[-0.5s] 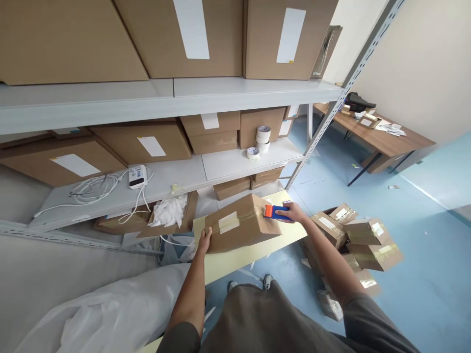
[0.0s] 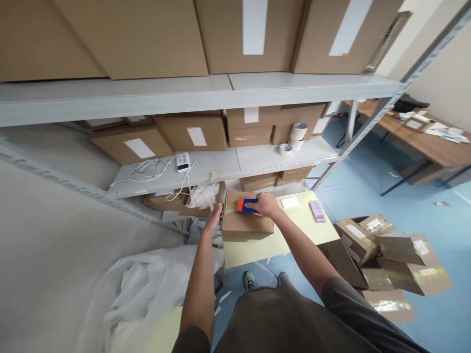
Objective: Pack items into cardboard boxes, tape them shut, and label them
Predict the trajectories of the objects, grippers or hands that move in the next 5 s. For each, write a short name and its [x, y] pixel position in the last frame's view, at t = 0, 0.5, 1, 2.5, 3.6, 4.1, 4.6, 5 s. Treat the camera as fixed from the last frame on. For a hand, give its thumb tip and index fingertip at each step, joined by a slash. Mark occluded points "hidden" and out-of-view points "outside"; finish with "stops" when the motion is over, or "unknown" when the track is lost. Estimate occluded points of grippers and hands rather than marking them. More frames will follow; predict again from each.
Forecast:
brown cardboard box: [257, 218] [251, 220] [293, 218] [267, 223] [278, 220] [257, 220] [253, 221] [268, 215]
orange and blue tape dispenser: [248, 206] [250, 209] [320, 207] [253, 219] [334, 216] [269, 205] [254, 206] [304, 200]
right hand: [244, 205]/[256, 204] [247, 209]/[256, 202] [324, 206]/[333, 206] [252, 221]/[258, 216] [335, 215]/[344, 217] [269, 205]/[279, 206] [252, 206]/[259, 201] [304, 200]/[313, 200]

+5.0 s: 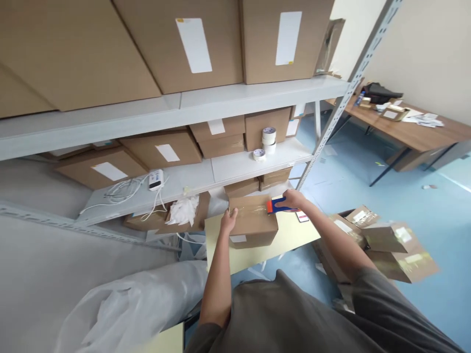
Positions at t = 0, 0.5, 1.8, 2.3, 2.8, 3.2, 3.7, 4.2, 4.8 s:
orange and blue tape dispenser: [279, 205] [279, 213] [294, 228] stops
strip of white labels: [274, 205] [274, 205] [274, 205] [274, 205] [274, 205] [274, 205] [274, 205] [273, 205] [286, 201]
left hand: [236, 209]/[233, 210] [234, 209]/[232, 209] [228, 214]/[226, 210] [230, 243]/[229, 238] [234, 242]/[226, 233] [252, 213]/[248, 204] [271, 207]/[266, 202] [269, 205]/[267, 203] [280, 199]/[277, 199]
right hand: [276, 205]/[286, 204] [281, 215]/[285, 210] [276, 208]/[266, 207] unknown

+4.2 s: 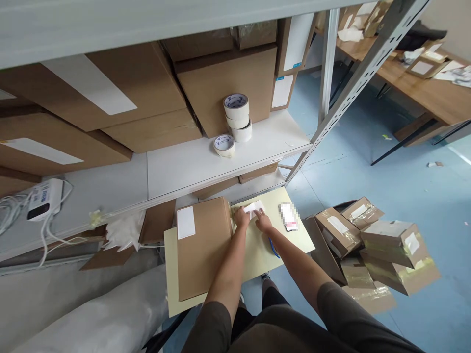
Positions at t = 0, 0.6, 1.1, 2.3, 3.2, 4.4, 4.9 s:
strip of white labels: [254, 209] [268, 212] [279, 209] [266, 206] stops
single white label: hidden hidden [256, 216] [212, 247] [231, 293] [195, 275] [222, 290]
left hand: [248, 212]/[245, 209] [258, 217]/[255, 215] [260, 211]/[255, 210] [217, 258]/[218, 244] [233, 288]/[237, 271] [186, 289]/[197, 272] [219, 289]/[226, 271]
right hand: [257, 221]/[253, 210] [275, 211]/[277, 212] [292, 211]/[290, 210] [242, 263]/[239, 261] [234, 286]/[236, 282] [181, 297]/[190, 286] [216, 291]/[222, 284]

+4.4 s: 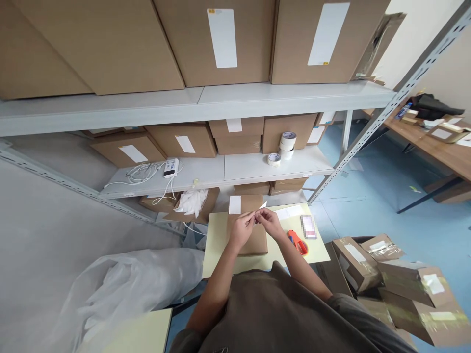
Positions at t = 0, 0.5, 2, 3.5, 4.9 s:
single white label: [260, 210] [273, 221] [284, 207] [159, 234] [233, 237]
left hand: [254, 216]/[259, 212] [273, 219]/[275, 215] [273, 208]/[273, 210] [151, 238]/[161, 238] [227, 242]/[223, 242]
right hand: [255, 214]/[255, 217] [273, 216]/[272, 221] [290, 214]/[287, 218] [192, 196]/[197, 197] [237, 241]/[238, 237]

